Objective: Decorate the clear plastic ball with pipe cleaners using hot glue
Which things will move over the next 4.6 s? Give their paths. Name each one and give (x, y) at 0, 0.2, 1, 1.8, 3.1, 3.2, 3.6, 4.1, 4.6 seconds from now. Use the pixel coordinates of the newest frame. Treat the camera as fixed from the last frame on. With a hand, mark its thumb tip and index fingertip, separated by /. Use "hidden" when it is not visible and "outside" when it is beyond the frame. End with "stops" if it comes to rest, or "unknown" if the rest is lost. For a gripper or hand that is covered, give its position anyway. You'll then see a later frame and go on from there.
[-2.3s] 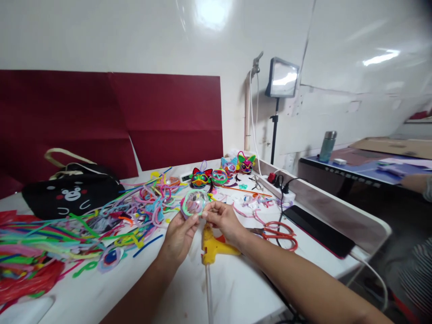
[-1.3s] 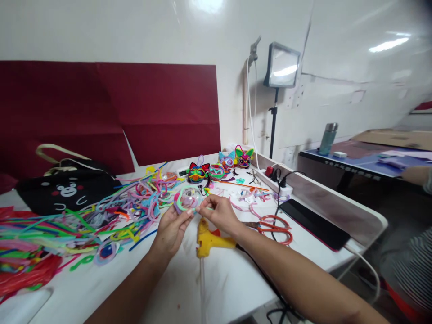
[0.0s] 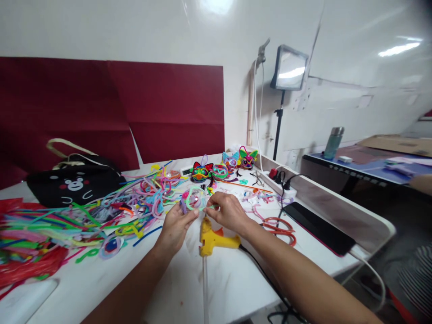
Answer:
left hand: (201, 208)/(194, 201) (200, 209)/(193, 205) (198, 209)/(193, 204) (197, 208)/(192, 205) (196, 207)/(187, 207) (195, 206)/(186, 203) (198, 208)/(191, 201) (203, 213)/(197, 200) (204, 214)/(198, 201)
right hand: (206, 210)/(208, 209) (207, 210)/(208, 209) (201, 211)/(207, 213) (200, 211)/(203, 211) (198, 212)/(201, 214) (198, 212)/(204, 213) (205, 210)/(209, 212) (208, 210)/(211, 212) (208, 210)/(208, 211)

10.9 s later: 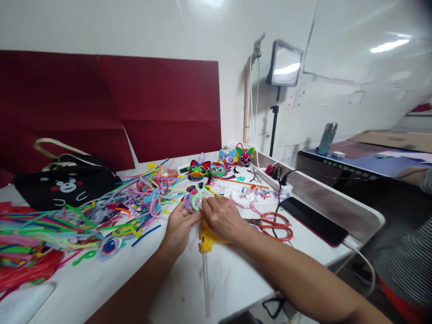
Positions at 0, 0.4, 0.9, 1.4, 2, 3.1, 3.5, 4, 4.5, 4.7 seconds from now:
left hand: (206, 211)/(197, 200) (207, 214)/(198, 199) (207, 215)/(198, 200) (206, 214)/(197, 200) (206, 212)/(197, 199) (206, 213)/(195, 197) (196, 203)/(196, 202) (199, 205)/(195, 202) stops
right hand: (205, 210)/(204, 209) (208, 210)/(206, 211) (209, 205)/(208, 207) (207, 200)/(210, 200) (203, 198)/(215, 196) (201, 200)/(214, 191) (204, 200)/(215, 187) (206, 202)/(215, 188) (206, 204)/(214, 189) (205, 206)/(212, 190)

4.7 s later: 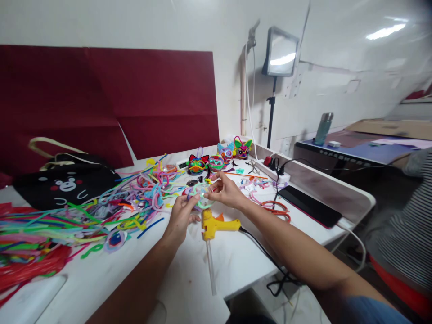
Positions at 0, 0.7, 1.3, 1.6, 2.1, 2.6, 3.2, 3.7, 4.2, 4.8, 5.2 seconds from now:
clear plastic ball with pastel pipe cleaners: (200, 196) (200, 197) (200, 198) (201, 198) (196, 195) (188, 191) (191, 192) stops
left hand: (200, 195)/(194, 197) (200, 196)/(195, 200) (201, 197)/(197, 200) (199, 196)/(198, 198) (190, 193)/(190, 193) (180, 193)/(182, 191) (183, 194)/(184, 193) (188, 195)/(186, 199) (192, 195)/(187, 198) (193, 195)/(187, 198) (196, 196)/(188, 198)
right hand: (206, 197)/(212, 182) (205, 198)/(212, 183) (204, 197)/(212, 184) (205, 192)/(211, 182) (209, 184)/(210, 186) (207, 193)/(206, 190) (205, 198)/(203, 192) (205, 202)/(202, 194) (206, 203)/(203, 194) (207, 203)/(205, 197) (202, 200)/(207, 199)

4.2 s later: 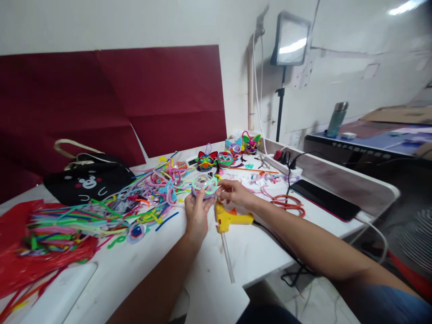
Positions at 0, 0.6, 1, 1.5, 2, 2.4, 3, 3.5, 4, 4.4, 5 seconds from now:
right hand: (219, 197)/(215, 188) (220, 197)/(217, 191) (215, 194)/(220, 193) (212, 191)/(222, 194) (212, 190)/(224, 193) (213, 190)/(225, 192) (214, 190)/(225, 191) (215, 189)/(226, 191) stops

